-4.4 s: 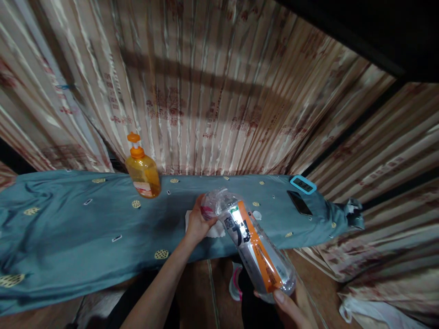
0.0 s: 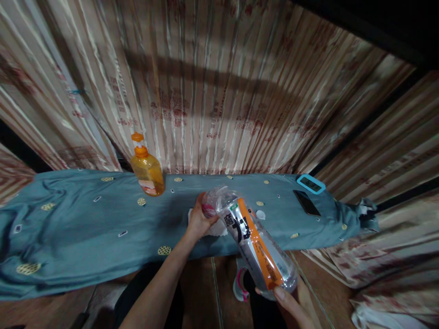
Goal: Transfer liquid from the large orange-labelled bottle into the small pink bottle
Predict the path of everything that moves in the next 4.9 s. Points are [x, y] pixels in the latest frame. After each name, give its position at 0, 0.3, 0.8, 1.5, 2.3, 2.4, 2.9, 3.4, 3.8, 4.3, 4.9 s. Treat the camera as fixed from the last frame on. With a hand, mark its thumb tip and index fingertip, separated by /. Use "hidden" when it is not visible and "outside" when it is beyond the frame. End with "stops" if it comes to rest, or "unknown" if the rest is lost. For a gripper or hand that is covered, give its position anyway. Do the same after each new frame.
right hand: [275, 276]/[271, 257] [275, 276]/[271, 257] [274, 275]/[269, 254] [275, 278]/[272, 258] [274, 276]/[274, 258] [273, 277]/[272, 254] [273, 277]/[271, 251] [274, 279]/[271, 256] [273, 278]/[271, 253] [275, 276]/[273, 248] [274, 278]/[269, 261]

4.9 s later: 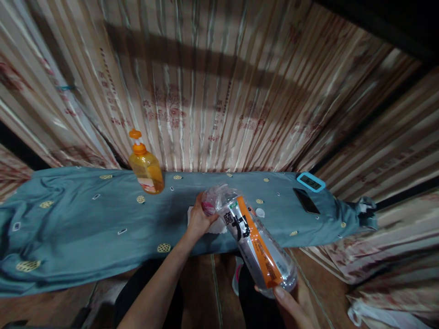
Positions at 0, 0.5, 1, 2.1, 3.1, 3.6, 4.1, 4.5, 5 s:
right hand: [272, 276]/[268, 258] [273, 273]/[269, 245] [271, 274]/[267, 251] [272, 272]/[269, 255] stops

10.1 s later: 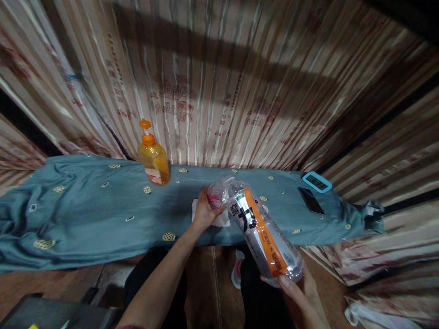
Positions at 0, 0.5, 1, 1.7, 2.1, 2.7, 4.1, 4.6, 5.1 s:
right hand: [274, 264]/[275, 249] [274, 263]/[277, 249] [273, 265]/[275, 247] [273, 266]/[277, 248] [272, 267]/[282, 240] [273, 268]/[278, 241] unknown

